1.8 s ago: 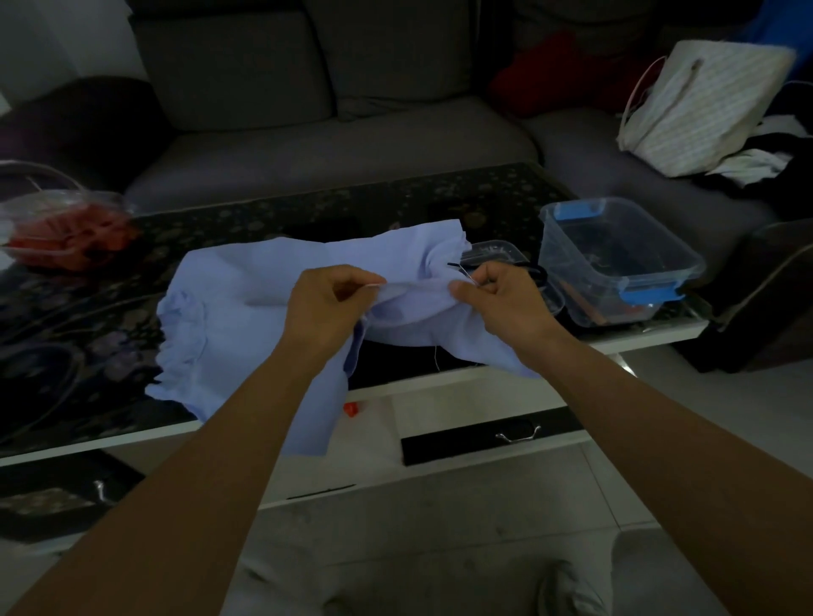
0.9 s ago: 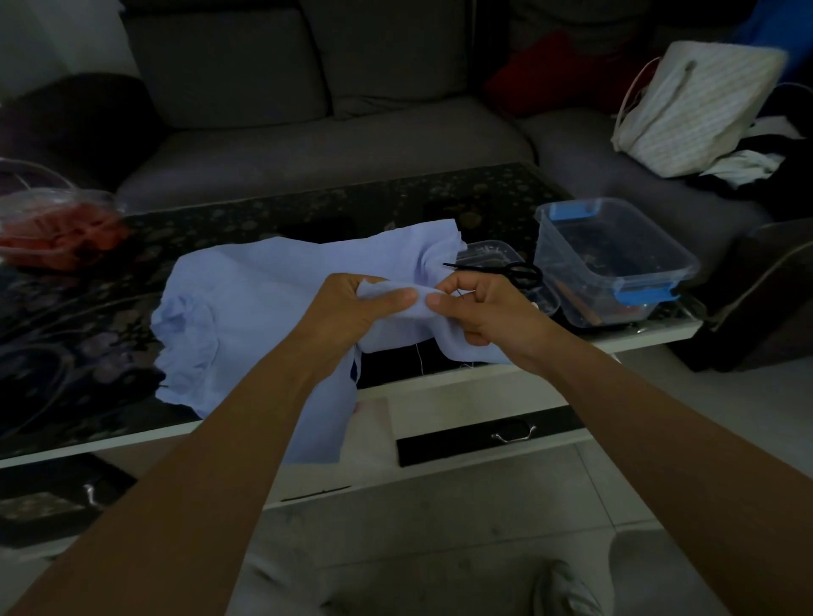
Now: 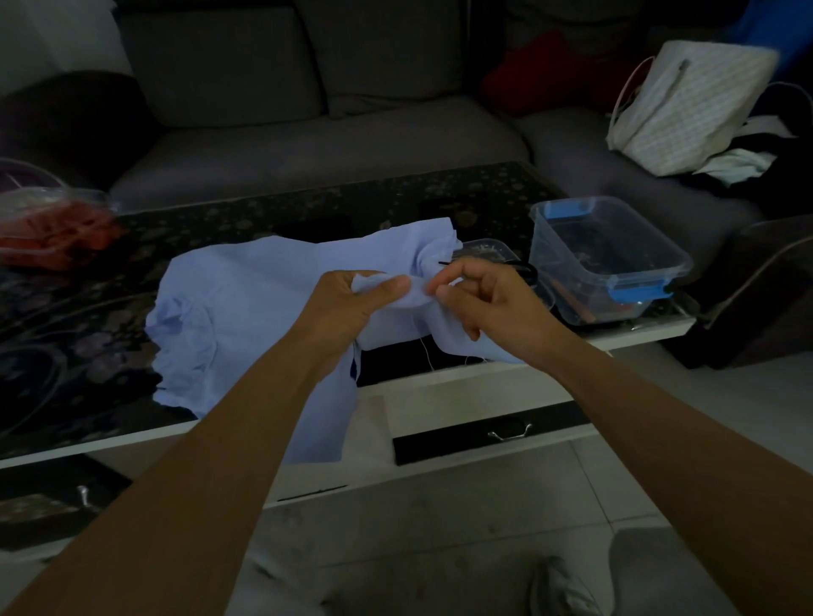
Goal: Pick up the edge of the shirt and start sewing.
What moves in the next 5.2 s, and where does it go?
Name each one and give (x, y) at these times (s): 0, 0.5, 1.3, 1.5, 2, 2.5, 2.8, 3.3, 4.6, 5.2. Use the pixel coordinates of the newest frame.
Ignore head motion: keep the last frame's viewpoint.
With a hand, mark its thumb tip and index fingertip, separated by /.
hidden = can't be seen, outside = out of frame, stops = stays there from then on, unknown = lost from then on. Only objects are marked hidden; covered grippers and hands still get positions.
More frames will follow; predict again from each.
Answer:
sewing needle with white thread: (434, 286) (431, 295) (428, 295) (429, 294) (430, 293) (423, 287) (422, 283) (419, 283) (415, 288) (404, 288)
left hand: (401, 277)/(409, 283) (396, 277)/(408, 282) (399, 283)/(403, 294) (403, 285)/(407, 293) (400, 283)/(406, 286) (398, 284)/(413, 289) (395, 277)/(410, 281) (403, 284)/(419, 284) (417, 280)/(421, 287) (395, 281)/(395, 306)
right hand: (442, 288)/(432, 292) (443, 291)/(420, 289) (440, 300)/(434, 308) (442, 299)/(434, 307) (436, 294)/(434, 305) (432, 290)/(426, 299) (431, 288)/(421, 294) (426, 285)/(425, 302) (421, 289)/(420, 283) (402, 293)/(398, 297)

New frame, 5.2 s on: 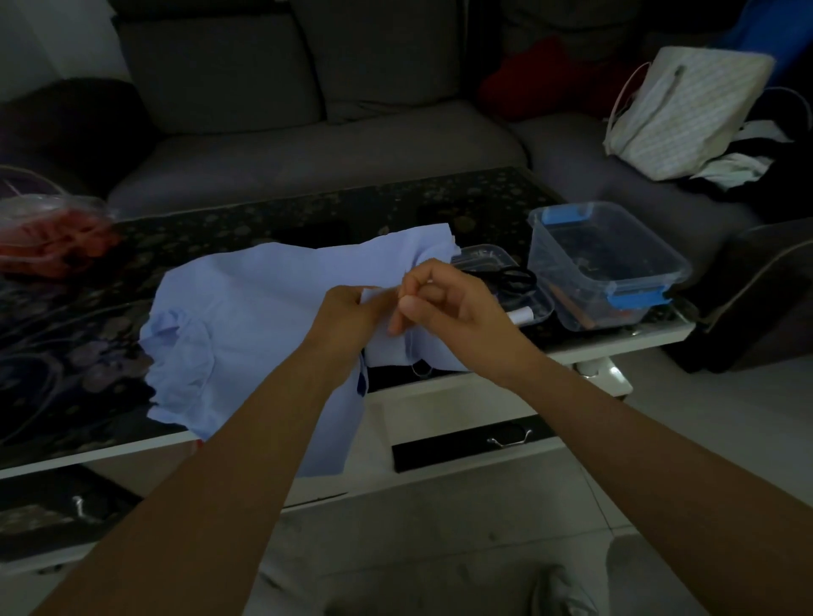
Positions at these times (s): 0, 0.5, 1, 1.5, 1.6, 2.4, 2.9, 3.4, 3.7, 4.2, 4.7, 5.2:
sewing needle with white thread: (401, 297) (415, 324) (416, 295) (411, 376) (423, 311) (433, 283) (447, 274) (428, 277) (415, 285) (415, 291) stops
left hand: (393, 289)/(393, 314) (389, 274)/(388, 287) (398, 281)/(402, 290) (384, 274)/(385, 284) (384, 273)/(386, 286) (390, 276)/(388, 282) (381, 277)/(372, 309) (385, 273)/(392, 282) (382, 270)/(394, 277) (380, 268)/(388, 276) (391, 279)/(399, 293) (394, 282)/(397, 287)
right hand: (400, 302)/(396, 306) (418, 324)/(412, 333) (407, 292)/(418, 296) (409, 381)/(409, 376) (410, 326)/(420, 330) (418, 288)/(425, 277) (446, 282)/(463, 309) (440, 275)/(428, 278) (429, 288)/(417, 281) (428, 291)/(413, 283) (429, 298)/(420, 297) (426, 294)/(430, 304)

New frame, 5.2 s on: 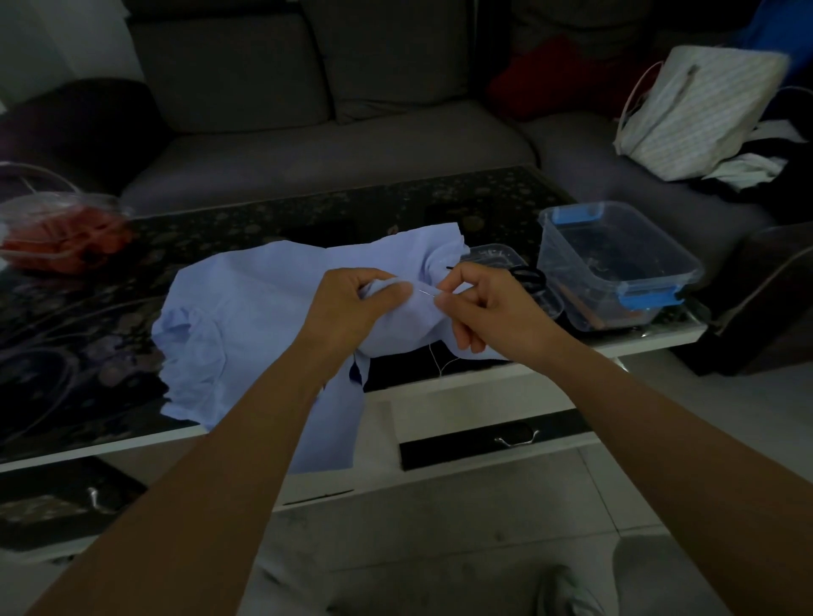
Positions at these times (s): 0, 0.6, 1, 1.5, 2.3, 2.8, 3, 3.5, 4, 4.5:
sewing needle with white thread: (428, 291) (426, 291) (424, 293) (426, 291) (427, 285) (395, 299) (415, 341) (422, 303) (428, 295) (423, 397)
left hand: (405, 280)/(408, 285) (409, 286)/(420, 293) (412, 289)/(421, 305) (411, 291)/(417, 308) (411, 284)/(402, 317) (389, 291)/(382, 307) (387, 278)/(389, 307) (389, 275)/(393, 286) (401, 277)/(405, 290) (389, 271)/(395, 276)
right hand: (438, 292)/(441, 302) (435, 293)/(433, 300) (426, 290)/(433, 306) (433, 291)/(426, 286) (437, 284)/(432, 276) (399, 291)/(398, 299) (414, 354)/(409, 357) (418, 310)/(419, 307) (416, 296)/(418, 304) (419, 404)/(421, 405)

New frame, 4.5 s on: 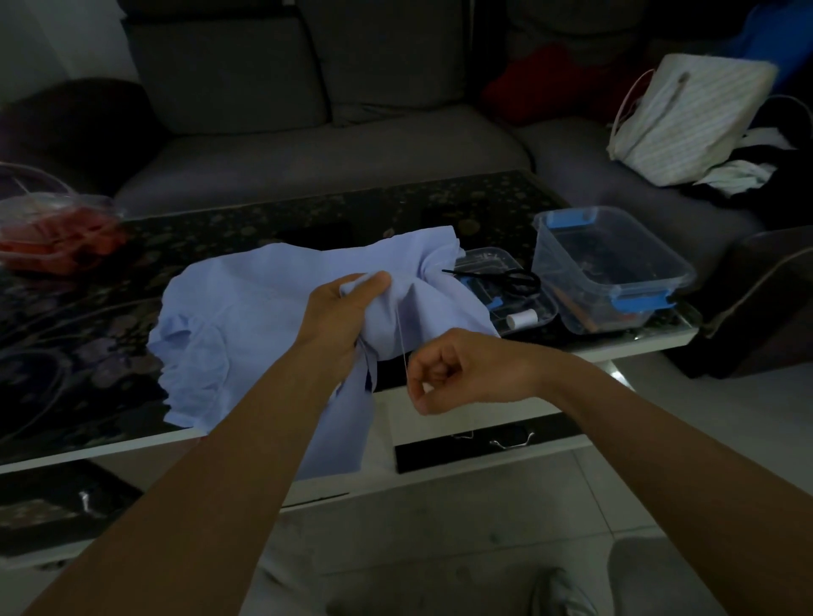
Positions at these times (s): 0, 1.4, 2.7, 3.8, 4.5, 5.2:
light blue shirt: (296, 300) (279, 300) (294, 299) stops
sewing needle with white thread: (418, 399) (443, 289) (451, 291) (449, 282) (450, 280) (435, 299)
left hand: (385, 274)/(390, 278) (371, 281)/(361, 316) (405, 293)/(404, 298) (407, 287)/(413, 303) (403, 282)/(406, 288) (386, 286)/(389, 290)
right hand: (414, 405)/(417, 406) (431, 291)/(433, 307) (432, 294)/(437, 309) (439, 290)/(437, 307) (457, 284)/(450, 278) (454, 300)/(430, 290)

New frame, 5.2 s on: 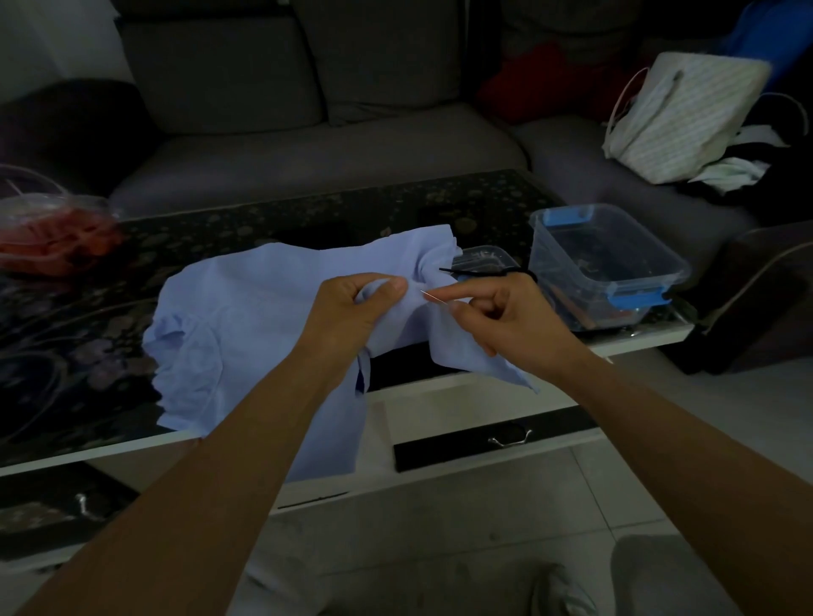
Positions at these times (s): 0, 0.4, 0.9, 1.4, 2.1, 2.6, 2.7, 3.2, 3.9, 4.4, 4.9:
sewing needle with white thread: (433, 297) (435, 300) (431, 296) (429, 297) (430, 294) (426, 290) (426, 290) (427, 290) (425, 288) (426, 291) (394, 307)
left hand: (384, 284)/(386, 289) (392, 279)/(392, 284) (405, 286)/(412, 289) (406, 285)/(397, 293) (390, 281)/(393, 288) (392, 281)/(405, 294) (389, 279)/(399, 295) (395, 278)/(407, 297) (411, 287)/(420, 295) (416, 292)/(421, 300) (396, 295)/(395, 312)
right hand: (452, 298)/(428, 288) (453, 302)/(429, 293) (454, 315)/(423, 276) (445, 304)/(437, 308) (454, 296)/(430, 297) (447, 292)/(423, 289) (446, 293)/(421, 289) (441, 295)/(422, 296) (432, 286)/(440, 302) (434, 291)/(415, 278) (396, 298)/(396, 302)

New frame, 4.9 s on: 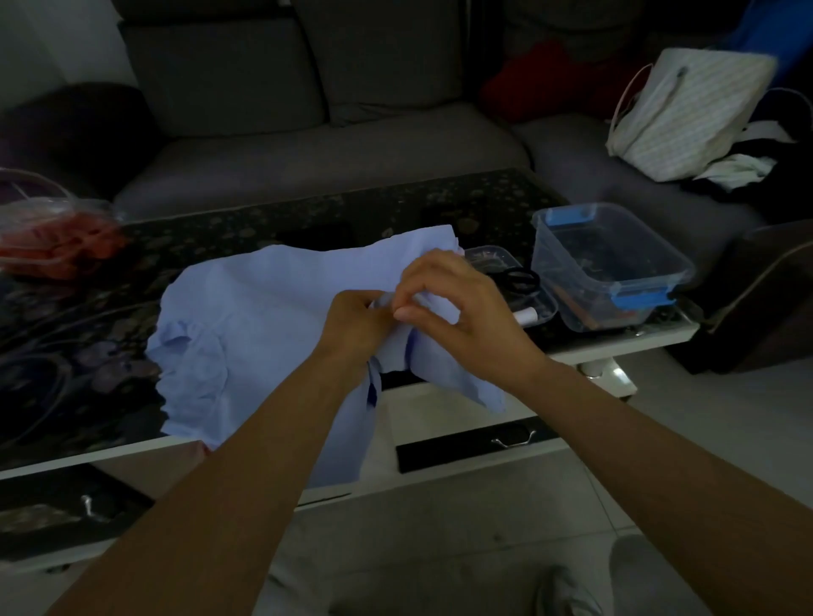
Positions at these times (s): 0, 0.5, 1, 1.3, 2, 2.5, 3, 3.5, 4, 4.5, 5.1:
light blue shirt: (295, 302) (294, 303) (296, 302) (294, 302) (292, 305) (289, 304) (288, 306) (282, 298) (290, 304) (266, 301) (269, 302)
sewing needle with white thread: (394, 310) (407, 388) (433, 297) (406, 361) (426, 292) (412, 306) (426, 303) (439, 280) (444, 289) (436, 297) (436, 295)
left hand: (397, 298)/(395, 315) (387, 272)/(393, 286) (401, 278)/(405, 284) (390, 275)/(392, 279) (394, 276)/(401, 288) (388, 277)/(397, 288) (397, 293)/(408, 298) (379, 316)/(353, 321) (408, 342)/(383, 339) (328, 296)/(331, 309) (363, 291)/(353, 312)
right hand: (396, 301)/(396, 305) (423, 394)/(420, 399) (417, 294)/(424, 300) (400, 361)/(403, 363) (417, 293)/(425, 301) (401, 306)/(407, 313) (406, 305)/(417, 319) (419, 289)/(437, 305) (411, 290)/(451, 306) (406, 307)/(444, 314) (412, 308)/(442, 314)

